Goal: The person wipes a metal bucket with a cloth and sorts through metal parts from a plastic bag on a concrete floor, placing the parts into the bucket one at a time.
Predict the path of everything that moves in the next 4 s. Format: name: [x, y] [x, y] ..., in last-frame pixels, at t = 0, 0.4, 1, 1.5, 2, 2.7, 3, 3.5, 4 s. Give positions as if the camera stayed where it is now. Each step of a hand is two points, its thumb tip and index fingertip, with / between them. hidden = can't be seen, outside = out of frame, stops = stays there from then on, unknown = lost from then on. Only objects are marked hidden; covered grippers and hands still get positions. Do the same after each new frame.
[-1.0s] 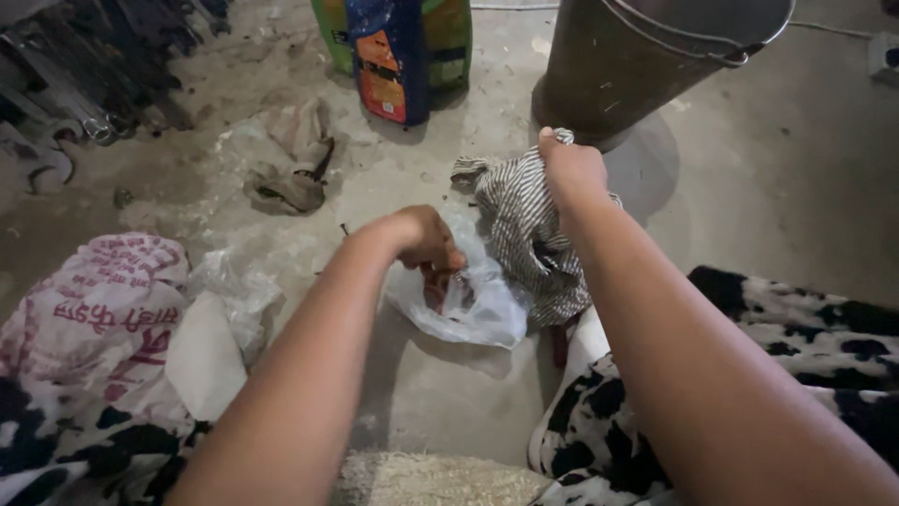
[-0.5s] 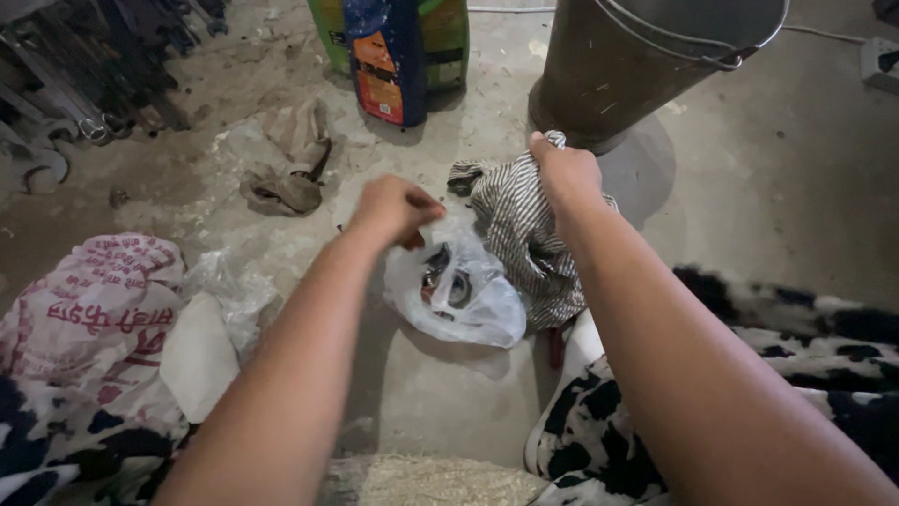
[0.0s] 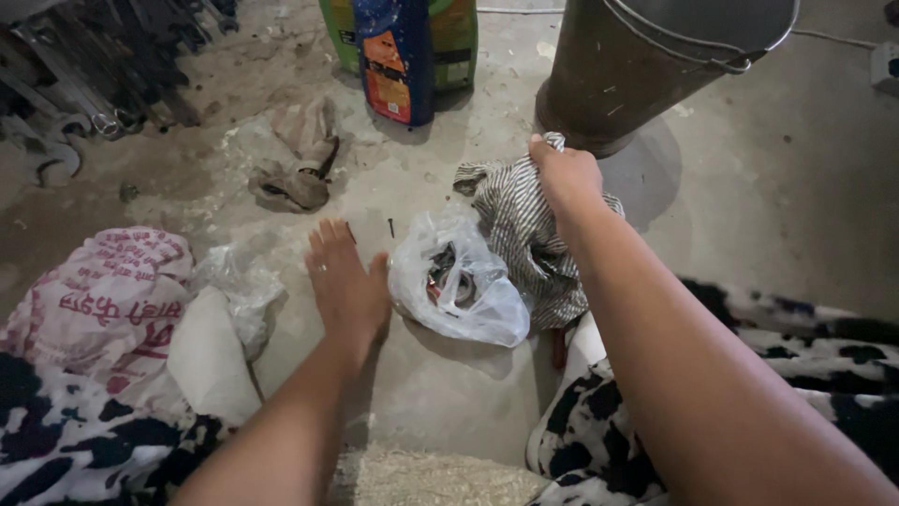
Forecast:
left hand: [382, 255]/[335, 219] [391, 261]/[378, 214] [388, 251]/[391, 217] [370, 268]/[376, 246] [348, 281]/[352, 278] [363, 236]/[359, 233] [465, 252]/[462, 249] [424, 226]/[427, 213] [339, 282]/[342, 270]
right hand: [535, 139]/[534, 162] [526, 143]/[529, 162] [528, 144]/[529, 164] [540, 141]/[543, 163] [542, 140]/[542, 162] [541, 139]/[544, 160] [533, 136]/[544, 156] [526, 138]/[538, 155] [510, 157]/[509, 121]

